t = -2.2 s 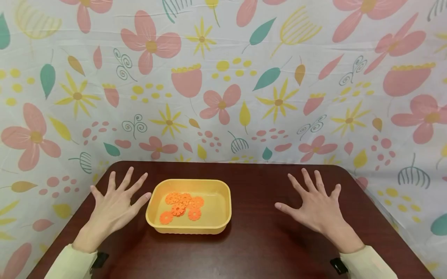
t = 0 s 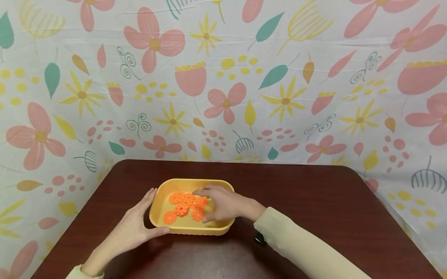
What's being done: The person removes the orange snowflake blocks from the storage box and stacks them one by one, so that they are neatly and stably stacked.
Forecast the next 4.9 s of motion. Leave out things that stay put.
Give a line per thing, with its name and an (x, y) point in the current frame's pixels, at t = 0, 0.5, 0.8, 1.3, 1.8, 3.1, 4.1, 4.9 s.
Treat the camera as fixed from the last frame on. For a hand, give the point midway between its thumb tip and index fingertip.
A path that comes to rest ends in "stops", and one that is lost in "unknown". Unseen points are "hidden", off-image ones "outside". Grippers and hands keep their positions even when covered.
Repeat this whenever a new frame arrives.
right hand: (204, 207) (205, 210) (205, 213) (207, 215) (206, 215) (204, 215) (198, 216) (200, 218)

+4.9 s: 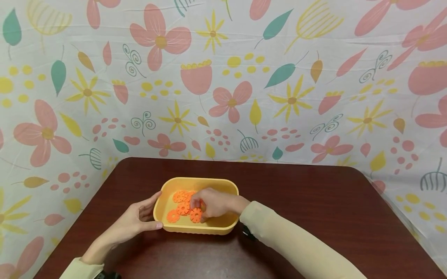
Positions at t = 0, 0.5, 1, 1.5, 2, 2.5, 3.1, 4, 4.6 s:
orange snowflake block: (196, 215) (196, 216) (196, 214) (202, 203) (222, 198) (244, 195) (267, 198) (276, 201) (277, 201)
right hand: (204, 217) (202, 218) (202, 214) (208, 205) (228, 198) (251, 197) (275, 198) (283, 201) (284, 202)

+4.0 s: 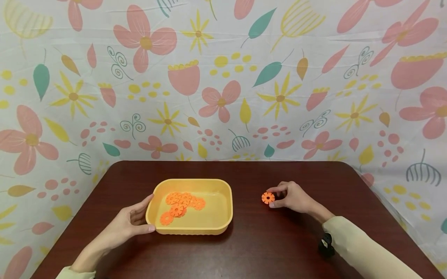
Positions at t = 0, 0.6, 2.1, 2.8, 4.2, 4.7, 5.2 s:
right hand: (275, 198) (276, 199) (277, 199) (256, 197) (206, 203) (199, 206) (190, 209)

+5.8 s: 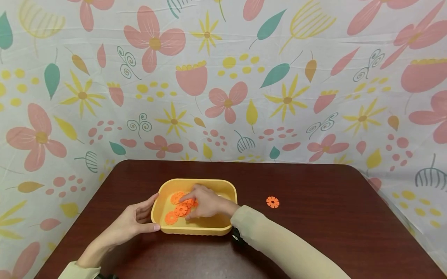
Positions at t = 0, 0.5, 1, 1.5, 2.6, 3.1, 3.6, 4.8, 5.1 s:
orange snowflake block: (182, 210) (182, 211) (182, 217) (184, 215) (188, 214) (189, 210) (202, 203) (245, 195) (261, 195)
right hand: (189, 212) (188, 214) (190, 218) (191, 218) (194, 215) (197, 211) (208, 204) (253, 196) (268, 195)

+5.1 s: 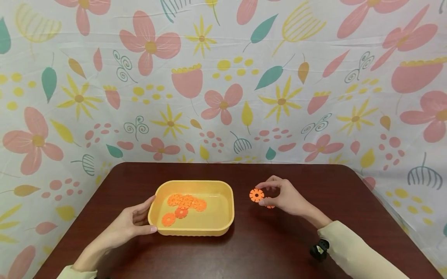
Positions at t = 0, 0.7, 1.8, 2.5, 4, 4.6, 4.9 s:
orange snowflake block: (256, 195) (272, 199) (269, 201) stops
right hand: (264, 195) (280, 199) (278, 202) (277, 203) (259, 197) (220, 205) (204, 210)

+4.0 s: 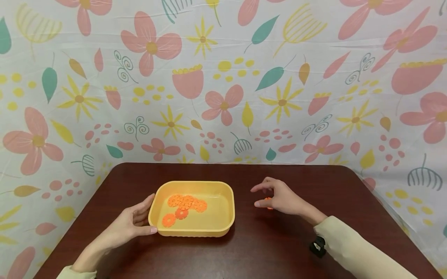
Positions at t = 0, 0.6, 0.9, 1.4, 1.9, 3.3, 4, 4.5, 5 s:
right hand: (259, 198) (220, 205) (204, 210) (186, 216) (180, 219) (178, 221) (174, 221) (182, 222) (182, 220)

